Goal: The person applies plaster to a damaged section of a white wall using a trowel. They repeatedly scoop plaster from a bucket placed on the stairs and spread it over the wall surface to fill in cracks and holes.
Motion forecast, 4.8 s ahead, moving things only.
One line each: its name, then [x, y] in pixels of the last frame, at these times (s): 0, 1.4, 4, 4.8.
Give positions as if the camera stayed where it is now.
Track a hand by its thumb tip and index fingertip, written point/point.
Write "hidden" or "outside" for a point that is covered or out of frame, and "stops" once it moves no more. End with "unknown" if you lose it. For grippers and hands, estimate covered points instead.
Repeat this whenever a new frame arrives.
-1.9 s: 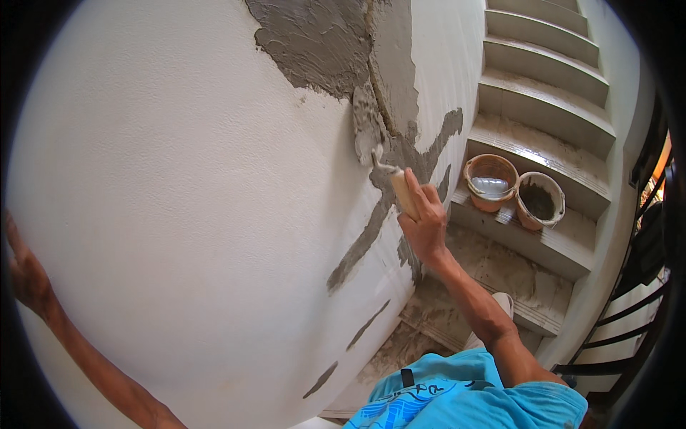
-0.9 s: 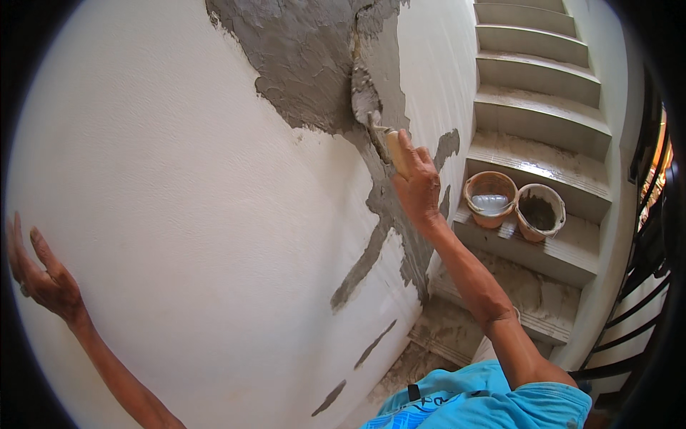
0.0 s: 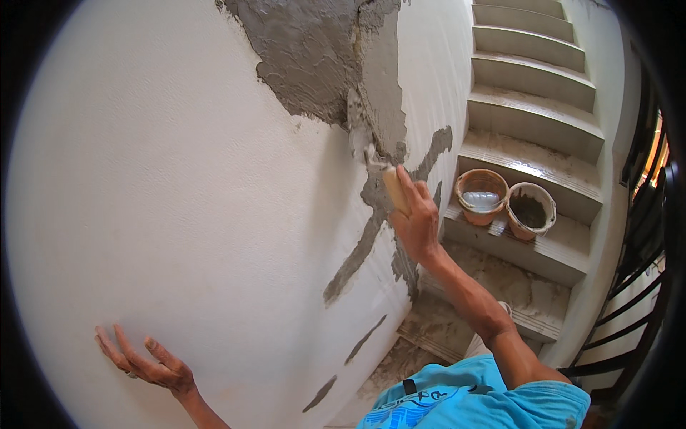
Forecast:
metal trowel with wooden handle: [373, 160] [544, 234] [533, 219] [524, 220]
left hand: [144, 339]/[115, 323] [197, 306]/[160, 294] unknown
right hand: [400, 206]/[401, 163] [546, 260]/[545, 247] [538, 220]/[544, 221] [533, 223]/[536, 223]

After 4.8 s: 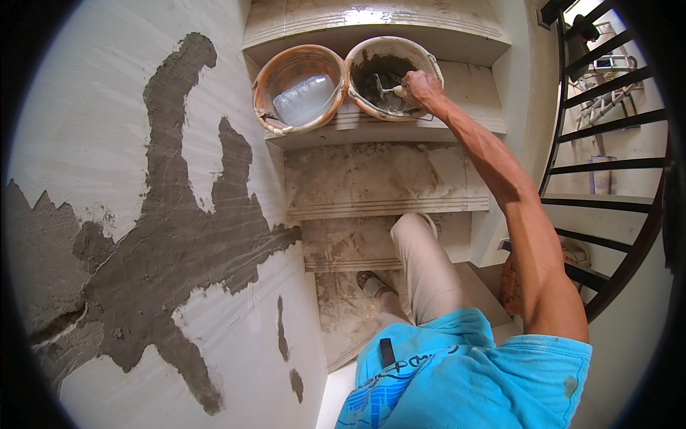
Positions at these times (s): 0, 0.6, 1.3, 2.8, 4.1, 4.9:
metal trowel with wooden handle: [387, 90] [387, 90] [426, 103] [366, 106] hidden hidden
right hand: [404, 91]/[408, 89] [414, 99]/[408, 91] [444, 129]/[437, 120] [394, 174]/[373, 139] unknown

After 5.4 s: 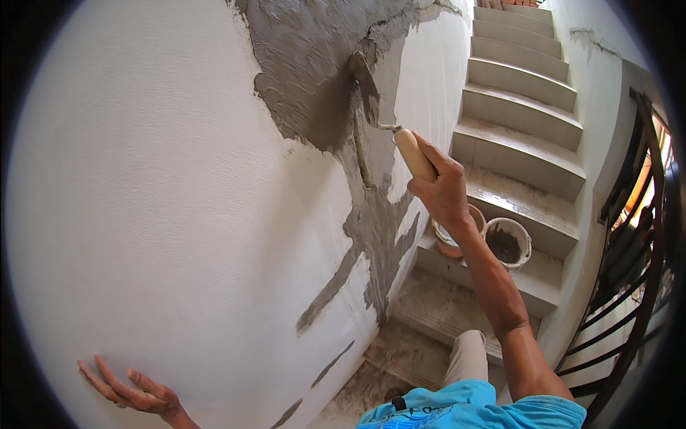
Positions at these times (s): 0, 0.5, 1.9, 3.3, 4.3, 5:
metal trowel with wooden handle: [385, 125] [409, 94] [388, 75] [395, 67] [374, 137] [369, 112]
right hand: [416, 181]/[414, 134] [432, 149]/[425, 115] [402, 121]/[414, 81] [419, 113]/[423, 75] [406, 188]/[405, 148] [389, 165]/[396, 122]

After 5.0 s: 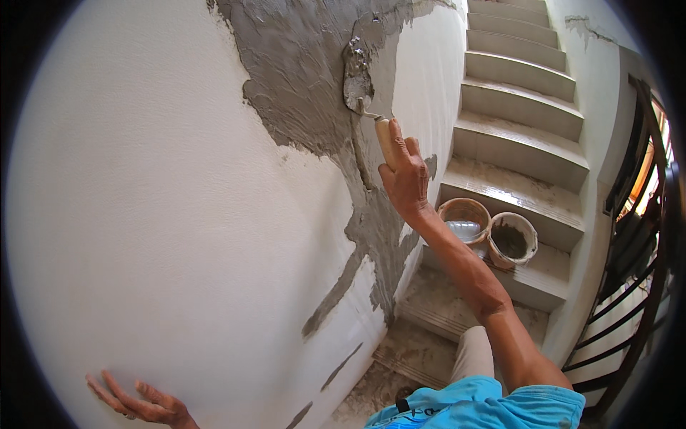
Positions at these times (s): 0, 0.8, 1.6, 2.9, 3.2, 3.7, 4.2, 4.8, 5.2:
metal trowel with wooden handle: [366, 112] [382, 106] [362, 139] [376, 115] [368, 152] [373, 128] [387, 95] [389, 113] [379, 98]
right hand: [389, 165]/[394, 120] [416, 161]/[415, 113] [390, 192]/[394, 145] [406, 166]/[408, 122] [398, 200]/[400, 155] [405, 177]/[403, 133] [408, 147]/[415, 103] [412, 167]/[417, 121] [405, 148]/[408, 104]

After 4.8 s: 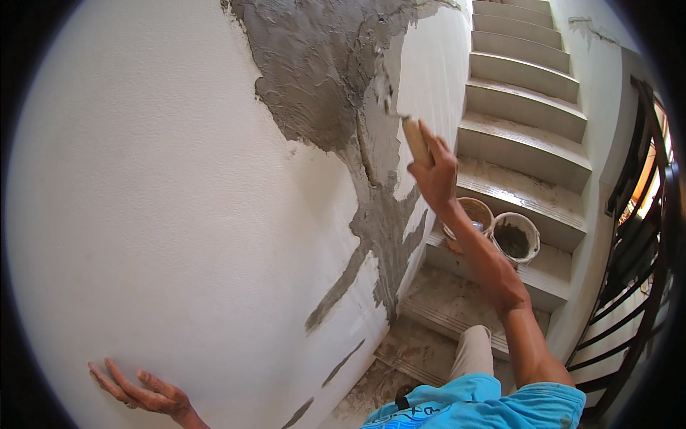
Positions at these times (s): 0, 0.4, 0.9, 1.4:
metal trowel with wooden handle: [393, 113] [384, 98] [404, 68] [387, 91]
right hand: [415, 165]/[420, 121] [408, 147]/[411, 104] [415, 117]/[426, 80] [409, 136]/[416, 94]

